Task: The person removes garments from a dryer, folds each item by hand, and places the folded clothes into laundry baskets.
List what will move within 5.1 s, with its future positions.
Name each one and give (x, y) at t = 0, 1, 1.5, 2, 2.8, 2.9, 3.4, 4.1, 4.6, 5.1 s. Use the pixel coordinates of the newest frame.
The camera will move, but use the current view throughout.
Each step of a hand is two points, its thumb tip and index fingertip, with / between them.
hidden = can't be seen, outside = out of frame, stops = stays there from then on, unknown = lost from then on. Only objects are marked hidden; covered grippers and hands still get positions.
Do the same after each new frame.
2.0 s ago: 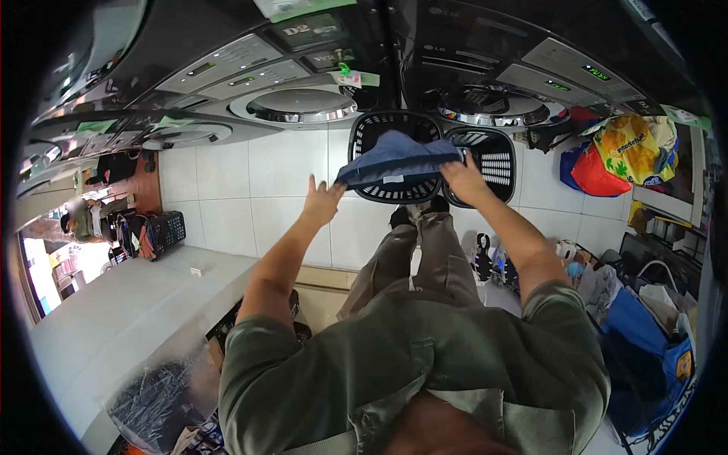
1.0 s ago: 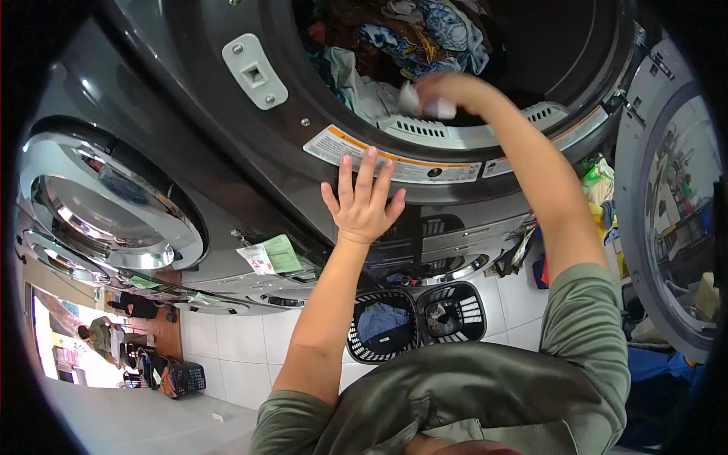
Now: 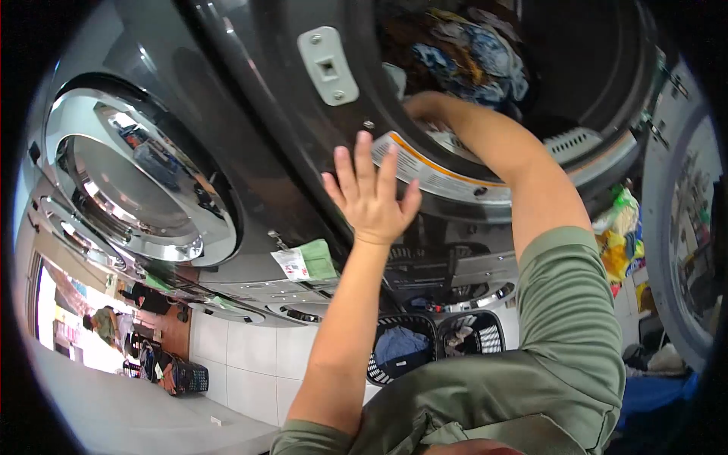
teal leaf-print cloth: hidden hidden (399, 181) (330, 413) (390, 423) (397, 414) (455, 395) (445, 369) (445, 404) hidden
mint green cloth: (394, 80) (501, 152) (528, 177) (446, 374) stops

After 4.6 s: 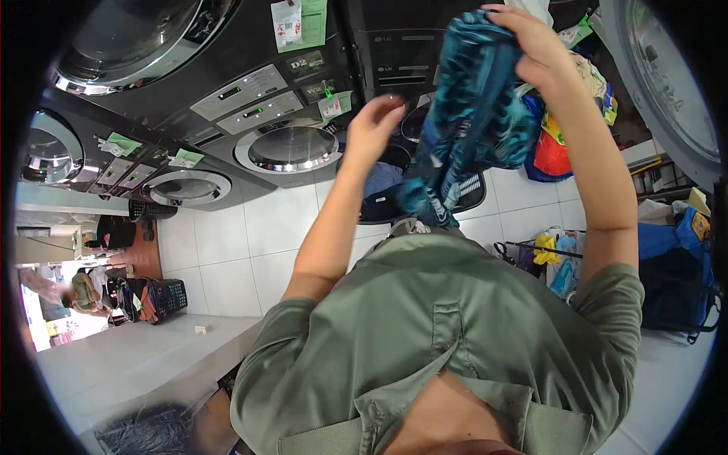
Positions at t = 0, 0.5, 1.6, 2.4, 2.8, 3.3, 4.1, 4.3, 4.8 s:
teal leaf-print cloth: (472, 114) hidden (319, 144) (202, 353) (205, 254) (184, 360) (159, 287) (150, 295) (195, 336)

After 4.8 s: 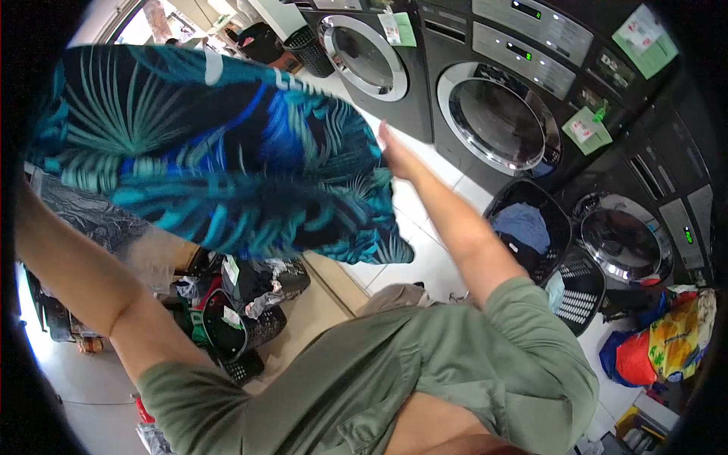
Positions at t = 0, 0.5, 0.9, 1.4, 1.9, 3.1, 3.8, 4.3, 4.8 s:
teal leaf-print cloth: (222, 154) (158, 246) (292, 199) (444, 162) (461, 254) (542, 225) (526, 233) (555, 237) (555, 237)
right hand: (388, 123)/(364, 144) (352, 177)/(331, 193) (525, 210)/(520, 175) (496, 202)/(485, 211) (532, 303)/(535, 290) (561, 244)/(572, 247) (517, 246)/(527, 249) (679, 243)/(682, 244) unknown

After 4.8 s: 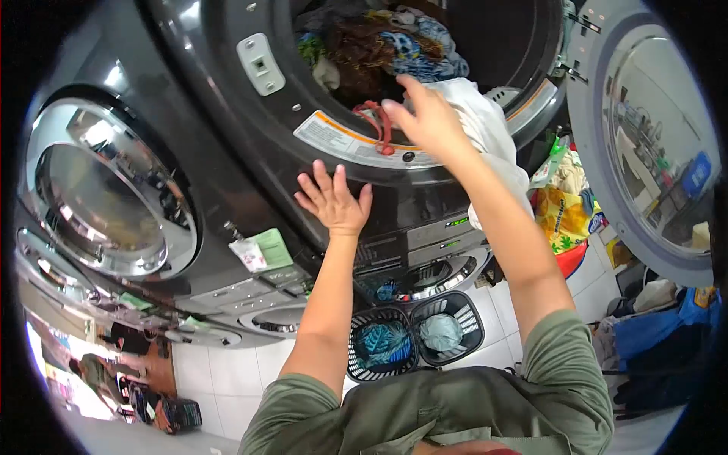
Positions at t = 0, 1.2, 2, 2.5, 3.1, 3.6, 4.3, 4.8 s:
white cloth: (487, 131) (487, 178) (453, 331) (454, 326) (457, 344) (421, 322) (424, 343) (415, 342)
red underwear: (377, 123) (362, 337) (376, 368) (398, 410) stops
left hand: (368, 183)/(337, 165) (354, 362)/(338, 349) (431, 317)/(450, 313) (421, 347)/(427, 339) (429, 383)/(440, 373) (306, 364)/(298, 352) (299, 385)/(342, 379) (313, 366)/(323, 363)
right hand: (394, 114)/(405, 99) (434, 78)/(437, 74) (488, 358)/(469, 350) (458, 328)/(450, 317) (472, 354)/(471, 323) (537, 291)/(545, 284) (512, 348)/(489, 342) (512, 336)/(506, 336)

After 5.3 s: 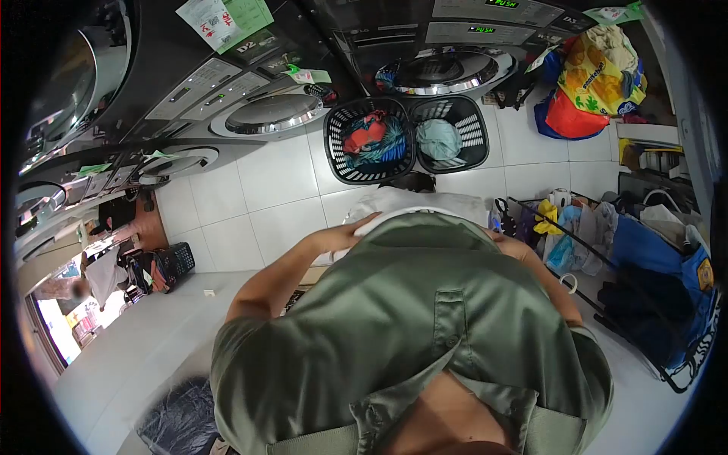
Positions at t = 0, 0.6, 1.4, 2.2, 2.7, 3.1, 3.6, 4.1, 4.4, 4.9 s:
white cloth: (419, 207) (374, 143) (375, 136) stops
black garment: hidden hidden hidden hidden hidden hidden outside (371, 105) (384, 199) (390, 148)
left hand: (370, 235)/(372, 216) (316, 134)/(322, 141) unknown
right hand: (486, 245)/(474, 227) (343, 166)/(362, 156) unknown

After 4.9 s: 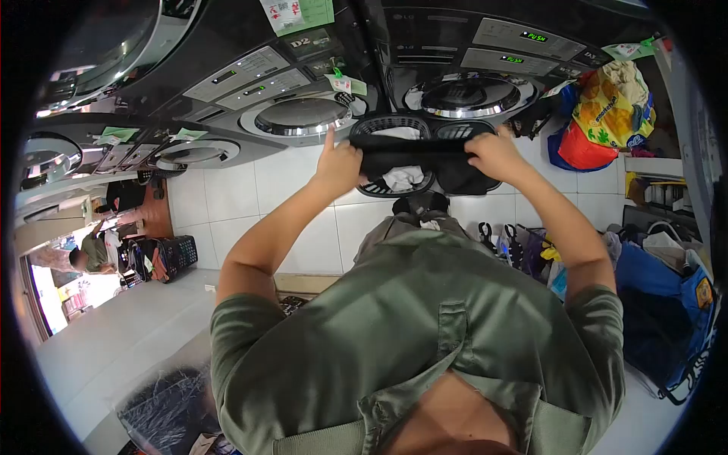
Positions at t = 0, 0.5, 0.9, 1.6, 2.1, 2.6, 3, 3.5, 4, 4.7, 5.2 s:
black garment: (421, 159) (398, 148) (398, 148) (398, 148) (398, 148) (398, 148) (398, 148) (398, 148) (398, 148) (398, 148) hidden
brown and yellow patterned cloth: hidden hidden hidden hidden (624, 9) (555, 55) stops
gray shorts: hidden hidden hidden hidden hidden hidden hidden (503, 178) (428, 156) (400, 156) (398, 116)
left hand: (358, 189)/(355, 157) (364, 194)/(372, 175) unknown
right hand: (473, 165)/(472, 157) (434, 192)/(428, 186) unknown

